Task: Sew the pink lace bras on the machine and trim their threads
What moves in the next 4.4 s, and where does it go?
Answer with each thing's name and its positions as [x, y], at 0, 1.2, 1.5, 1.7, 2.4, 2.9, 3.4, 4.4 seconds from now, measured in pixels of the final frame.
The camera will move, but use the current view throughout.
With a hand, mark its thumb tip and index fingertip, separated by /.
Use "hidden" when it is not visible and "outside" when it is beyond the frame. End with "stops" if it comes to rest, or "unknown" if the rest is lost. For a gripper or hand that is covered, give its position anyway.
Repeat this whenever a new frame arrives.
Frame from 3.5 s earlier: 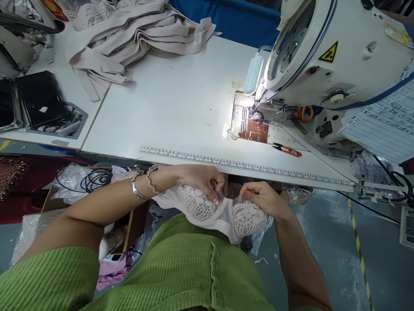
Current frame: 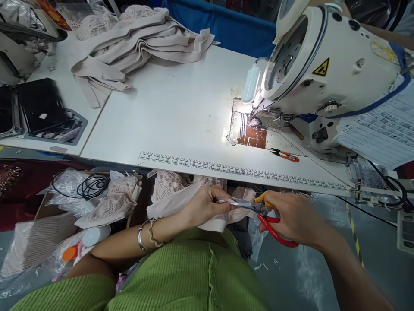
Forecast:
red and orange scissors: [264, 213] [258, 220] [258, 220] [259, 220] [258, 224] [261, 219] [258, 218] [259, 223]
left hand: [237, 207]/[240, 209] [234, 210]/[236, 214] [235, 210]/[235, 214] [235, 209]/[235, 214] [234, 211]/[233, 217] [233, 208]/[234, 212] [232, 208]/[233, 212] [231, 209]/[232, 214]
right hand: [257, 217]/[270, 213] [244, 230]/[269, 227] [244, 230]/[270, 228] [243, 231]/[270, 229] [244, 229]/[268, 232] [248, 223]/[264, 225] [247, 225]/[263, 225] [250, 226]/[267, 231]

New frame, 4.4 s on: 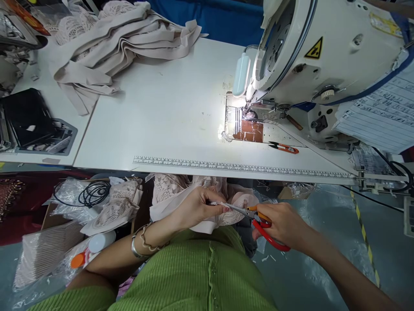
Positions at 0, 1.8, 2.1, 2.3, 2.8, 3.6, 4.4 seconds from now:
pink lace bra: [213, 216] [215, 212] [215, 209] [218, 208] [222, 213] [231, 199] [243, 160]
red and orange scissors: [259, 220] hidden [289, 111] [298, 109] [298, 109] [298, 109] hidden
left hand: [230, 208]/[231, 213] [233, 203]/[225, 205] [231, 200]/[220, 203] [229, 196]/[225, 203] [225, 184]/[220, 192] unknown

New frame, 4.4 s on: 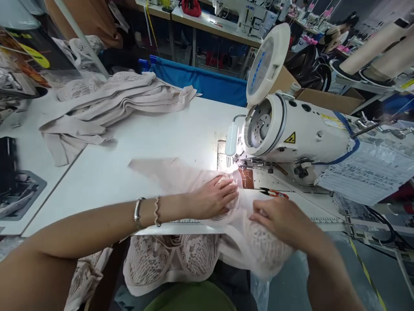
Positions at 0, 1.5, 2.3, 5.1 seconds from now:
pink lace bra: [238, 212] [232, 206] [232, 206] [234, 190]
left hand: [229, 209]/[239, 197] [234, 188]/[234, 173] [234, 187]/[235, 170] [232, 186]/[227, 182]
right hand: [248, 211]/[259, 220] [238, 176]/[234, 170] [240, 176]/[234, 169] [244, 177]/[236, 171]

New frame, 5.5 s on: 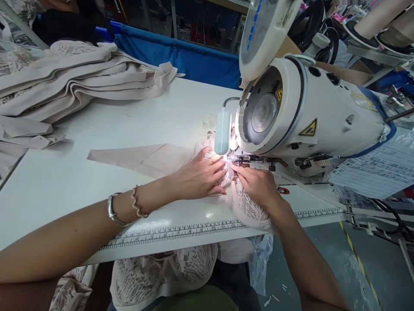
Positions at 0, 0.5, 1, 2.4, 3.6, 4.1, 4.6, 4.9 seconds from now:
pink lace bra: [230, 188] [230, 187] [230, 183] [229, 173] [231, 174] [230, 175] [226, 176] [222, 176]
left hand: [227, 192]/[222, 175] [230, 194]/[225, 174] [230, 191]/[223, 176] [217, 169]/[224, 171] [224, 183]/[229, 170] [220, 181]/[229, 168] [216, 173]/[228, 166] [213, 163]/[226, 164]
right hand: [242, 172]/[230, 166] [239, 179]/[244, 172] [248, 175]/[232, 167] [247, 173]/[232, 165] [240, 166]/[247, 171] [245, 168]/[234, 165] stops

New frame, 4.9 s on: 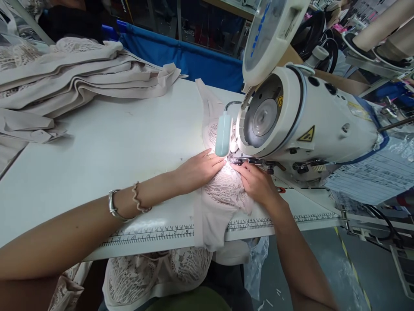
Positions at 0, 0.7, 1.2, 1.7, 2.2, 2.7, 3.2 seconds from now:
pink lace bra: [221, 177] [216, 176] [215, 172] [213, 170] [211, 170] [203, 162] [201, 158]
left hand: [213, 164]/[225, 166] [228, 183]/[225, 185] [226, 174]/[222, 178] [220, 169]/[218, 177] [220, 168]/[219, 174] [217, 167]/[222, 175] [217, 168]/[214, 177]
right hand: [244, 172]/[231, 166] [244, 173]/[234, 173] [244, 173]/[229, 172] [243, 174]/[229, 175] stops

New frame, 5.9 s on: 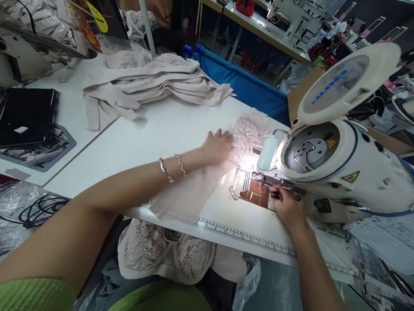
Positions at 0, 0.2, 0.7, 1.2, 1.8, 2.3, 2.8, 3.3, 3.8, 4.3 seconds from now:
pink lace bra: [230, 151] [232, 168] [208, 240] [197, 301] outside outside outside outside outside outside
orange and black thread snips: [276, 194] [258, 206] [254, 272] outside outside [270, 298] [272, 302] [276, 310] outside outside
left hand: [230, 149]/[232, 142] [217, 167]/[219, 171] [210, 226]/[210, 227] [216, 299]/[215, 292] [210, 291]/[195, 293] [219, 301]/[186, 271] [218, 282]/[189, 262] [224, 282]/[193, 268] [207, 304]/[209, 308] [177, 267]/[222, 267]
right hand: [275, 179]/[273, 178] [255, 192]/[254, 185] [244, 252]/[252, 263] outside/[246, 308] outside/[244, 310] [248, 298]/[259, 294] [252, 303]/[262, 306] [250, 306]/[261, 301] outside outside

